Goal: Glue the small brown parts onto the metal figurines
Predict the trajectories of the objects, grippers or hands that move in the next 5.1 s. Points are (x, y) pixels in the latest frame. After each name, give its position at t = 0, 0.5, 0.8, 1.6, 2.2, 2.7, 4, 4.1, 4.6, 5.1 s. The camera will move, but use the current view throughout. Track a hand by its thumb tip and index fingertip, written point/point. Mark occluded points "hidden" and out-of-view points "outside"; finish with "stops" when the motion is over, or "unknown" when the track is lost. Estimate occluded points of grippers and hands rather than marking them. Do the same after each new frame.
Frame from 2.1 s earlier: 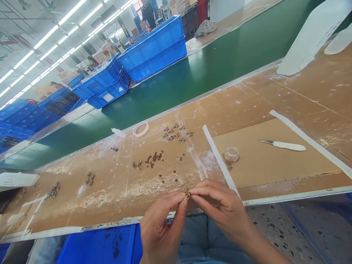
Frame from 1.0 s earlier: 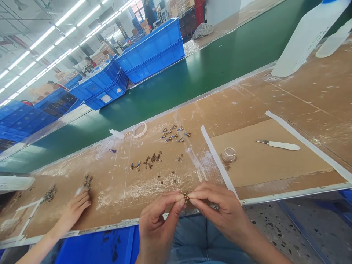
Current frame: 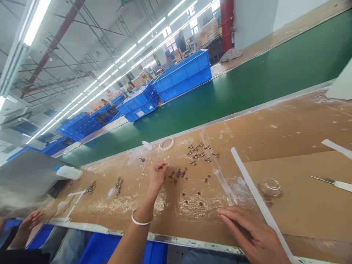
small metal figurine: (161, 178) (159, 178) (155, 177) (238, 176) (267, 178) (271, 174) (183, 196) (188, 198) (199, 191) (200, 190)
left hand: (169, 164)/(170, 165) (159, 177)/(159, 179) (158, 178)/(156, 179) (237, 177)/(228, 171) (263, 175)/(254, 173) (266, 174)/(260, 175) (181, 199)/(180, 197) (185, 199)/(185, 197) (197, 192)/(197, 191) (198, 191)/(197, 191)
right hand: (226, 220)/(219, 214) (225, 221)/(218, 215) (226, 221)/(219, 216) (225, 212)/(218, 211) (222, 209)/(216, 207) (222, 209)/(216, 208) (227, 213)/(220, 213) (225, 214)/(218, 213) (224, 212)/(217, 210) (227, 212)/(219, 210)

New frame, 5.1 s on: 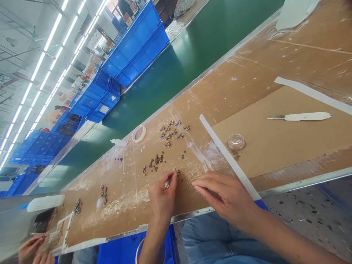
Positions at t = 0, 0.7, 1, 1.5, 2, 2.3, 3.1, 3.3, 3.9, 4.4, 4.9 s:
small metal figurine: (177, 172) (177, 171) (180, 173) (190, 189) (183, 178) (179, 129) (185, 120) stops
thin toothpick: (191, 183) (191, 183) (192, 178) (193, 186) (188, 177) (192, 177) (194, 177) (194, 177) (193, 179) stops
small brown part: (178, 172) (178, 171) (182, 173) (191, 191) (183, 179) hidden hidden hidden hidden hidden hidden
left hand: (176, 174)/(176, 173) (176, 172)/(177, 173) (177, 176)/(177, 173) (183, 195)/(187, 191) (179, 180)/(182, 179) (178, 133)/(179, 134) (158, 183)/(162, 181) (162, 184)/(167, 182) (164, 185)/(169, 181) (163, 187)/(168, 182) (149, 179)/(150, 175)
right hand: (200, 187)/(193, 187) (200, 187)/(192, 188) (200, 180)/(193, 183) (199, 190)/(191, 193) (200, 182)/(192, 180) (203, 178)/(194, 178) (203, 180)/(197, 179) (203, 181)/(197, 180) (202, 184)/(197, 179) (201, 185)/(197, 180) (199, 186)/(195, 180)

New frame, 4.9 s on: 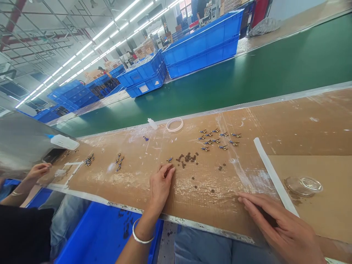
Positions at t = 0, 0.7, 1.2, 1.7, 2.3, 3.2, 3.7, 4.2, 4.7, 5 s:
small metal figurine: (170, 160) (170, 160) (169, 154) (214, 159) (289, 169) (321, 170) (266, 161) (183, 174) (195, 176) (195, 175)
thin toothpick: (237, 194) (236, 196) (239, 195) (241, 189) hidden hidden (257, 188) (247, 192) (243, 192) (242, 191)
left hand: (172, 169)/(173, 166) (168, 162)/(170, 160) (164, 161)/(168, 161) (213, 162)/(206, 157) (286, 168)/(264, 160) (304, 166)/(295, 168) (256, 163)/(242, 155) (182, 175)/(177, 174) (191, 175)/(190, 175) (192, 175)/(190, 174)
right hand: (250, 205)/(241, 197) (249, 210)/(241, 197) (250, 206)/(243, 195) (252, 197)/(242, 192) (252, 193)/(244, 193) (255, 194)/(253, 200) (265, 196)/(254, 194) (261, 203)/(250, 197) (254, 202)/(246, 195) (255, 201)/(248, 195)

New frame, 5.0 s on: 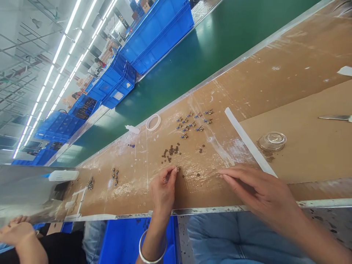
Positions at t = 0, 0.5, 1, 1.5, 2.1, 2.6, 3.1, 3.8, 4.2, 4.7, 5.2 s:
small metal figurine: (178, 169) (179, 168) (182, 169) (195, 183) (193, 190) (195, 184) (198, 191) (202, 190) (172, 142) (170, 127) (170, 127)
thin toothpick: (217, 172) (217, 171) (218, 171) (202, 180) (197, 188) hidden hidden hidden (211, 170) stops
small brown part: (179, 169) (180, 168) (182, 168) (194, 179) (193, 188) (195, 181) (199, 188) (202, 187) hidden hidden hidden
left hand: (177, 169)/(176, 168) (176, 168)/(178, 169) (181, 169)/(180, 169) (194, 181)/(193, 180) (195, 190)/(192, 182) (196, 188)/(194, 183) (196, 187)/(196, 186) (198, 190)/(198, 186) (171, 141)/(171, 142) (158, 133)/(159, 133) (159, 164)/(163, 164)
right hand: (229, 177)/(222, 174) (229, 176)/(221, 173) (230, 175)/(220, 173) (211, 187)/(204, 189) (206, 194)/(197, 192) (207, 189)/(199, 190) (212, 192)/(203, 191) (213, 192)/(206, 191) (222, 174)/(214, 174) (220, 172)/(214, 172) (220, 176)/(216, 175)

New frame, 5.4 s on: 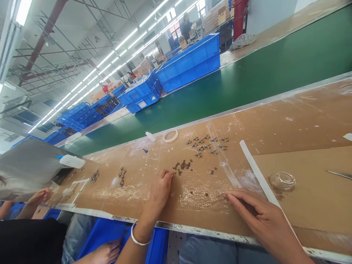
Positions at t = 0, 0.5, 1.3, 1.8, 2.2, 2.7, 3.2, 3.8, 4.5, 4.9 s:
small brown part: (174, 174) (186, 187) stops
left hand: (171, 175)/(174, 176) (183, 188)/(186, 193) (182, 195)/(187, 192) (185, 196)/(190, 193) (185, 196)/(189, 191) (189, 201)/(195, 195) (188, 200)/(193, 193) (188, 200)/(193, 192) (190, 201)/(195, 193) (188, 199)/(193, 190)

